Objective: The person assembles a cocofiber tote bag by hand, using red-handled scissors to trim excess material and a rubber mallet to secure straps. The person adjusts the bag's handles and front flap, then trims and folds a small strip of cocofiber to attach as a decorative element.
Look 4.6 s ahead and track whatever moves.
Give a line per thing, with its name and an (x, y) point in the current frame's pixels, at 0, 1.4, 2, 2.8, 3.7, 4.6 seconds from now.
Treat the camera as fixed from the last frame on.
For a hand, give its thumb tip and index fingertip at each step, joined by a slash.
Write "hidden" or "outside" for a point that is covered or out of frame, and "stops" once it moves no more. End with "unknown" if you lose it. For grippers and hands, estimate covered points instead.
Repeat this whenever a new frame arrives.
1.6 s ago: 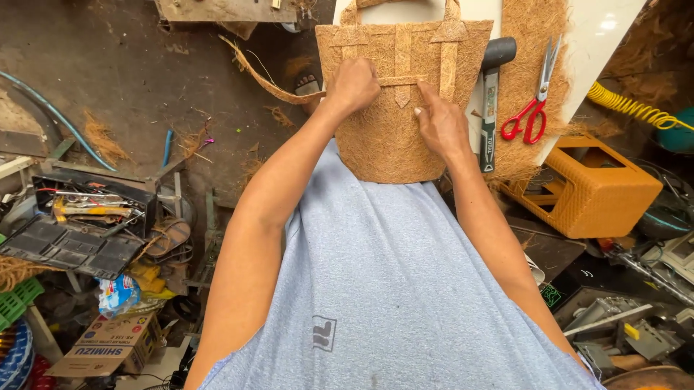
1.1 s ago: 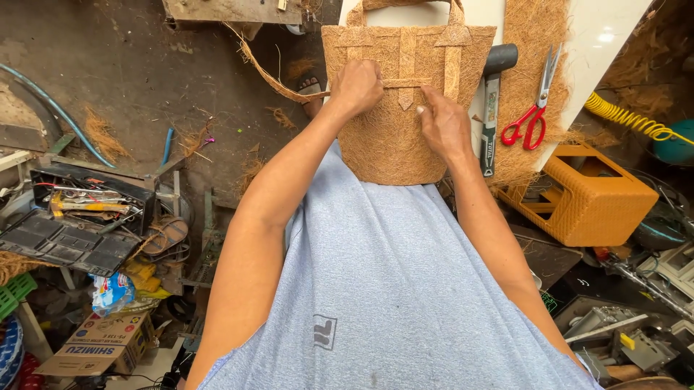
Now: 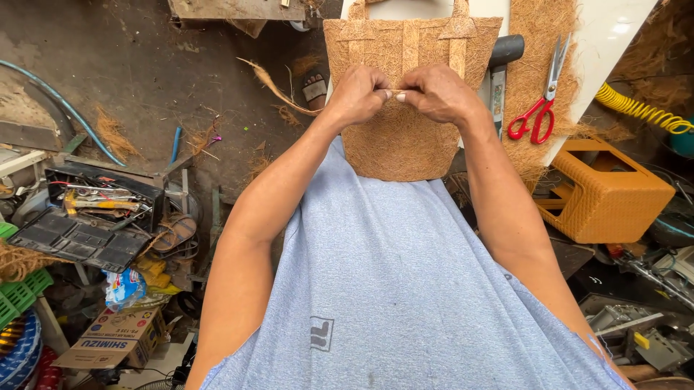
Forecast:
thin cocofiber strip: (325, 109) (378, 79) (383, 73) (392, 74) (390, 75) (384, 76)
left hand: (389, 94)/(383, 103) (374, 79)/(371, 88) (366, 76)/(376, 80) (381, 74)/(380, 79) (382, 73)/(377, 69) (364, 76)/(374, 83)
right hand: (400, 97)/(407, 104) (473, 79)/(470, 69) (437, 87)/(429, 74) (434, 95)/(428, 74) (429, 102)/(427, 76) (430, 102)/(431, 74)

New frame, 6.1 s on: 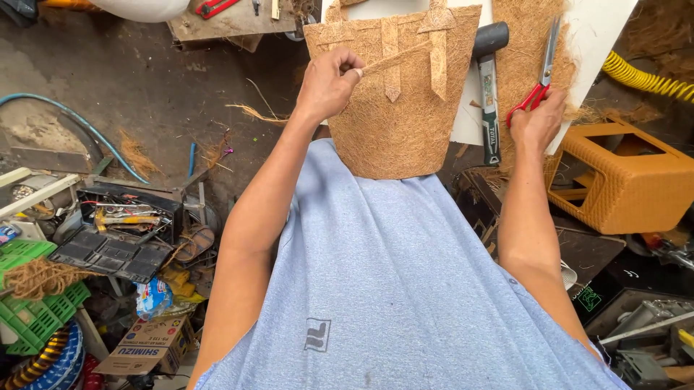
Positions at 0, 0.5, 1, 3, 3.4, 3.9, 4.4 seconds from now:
thin cocofiber strip: (369, 68) (366, 70) (369, 70) (410, 66) (415, 67) (400, 69) (396, 68)
red-handled scissors: (543, 82) (544, 80) (423, 132) (554, 58) (545, 62) (538, 60) (538, 60)
right hand: (527, 115)/(545, 96) (527, 115)/(538, 91) (427, 163)/(427, 141) (527, 85)/(562, 63) (510, 92)/(543, 69) (410, 65)/(415, 71) (404, 67)/(411, 73)

